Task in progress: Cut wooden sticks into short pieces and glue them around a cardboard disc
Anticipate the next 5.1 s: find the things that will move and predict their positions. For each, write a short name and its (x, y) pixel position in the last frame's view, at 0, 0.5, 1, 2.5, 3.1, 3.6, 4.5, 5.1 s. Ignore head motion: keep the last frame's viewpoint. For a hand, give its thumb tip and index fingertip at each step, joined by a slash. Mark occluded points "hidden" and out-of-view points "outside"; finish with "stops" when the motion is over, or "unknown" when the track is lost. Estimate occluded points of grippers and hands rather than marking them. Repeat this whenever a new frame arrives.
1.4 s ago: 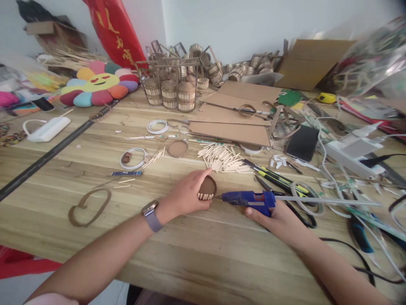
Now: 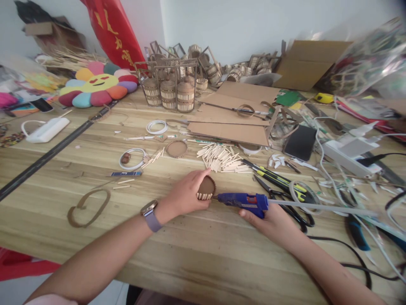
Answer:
blue hot glue gun: (246, 202) (255, 200) (247, 224) (247, 224) (247, 224) (247, 224) (245, 221) (249, 209)
left hand: (207, 199)/(211, 171) (206, 199)/(212, 172) (207, 200)/(212, 172) (208, 199)/(213, 171) (208, 199)/(213, 171) (209, 201)/(213, 172) (209, 201)/(205, 161) (207, 195)/(205, 159)
right hand: (238, 208)/(231, 201) (251, 206)/(251, 222) (250, 198)/(258, 211) (216, 195)/(217, 195) (214, 195)/(216, 198) (213, 196)/(216, 198) (259, 234)/(257, 227) (262, 217)/(257, 211)

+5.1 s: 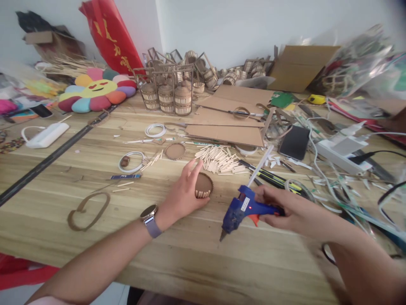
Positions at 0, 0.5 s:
blue hot glue gun: (246, 208) (250, 197)
right hand: (258, 215)/(253, 210) (240, 207)/(234, 203)

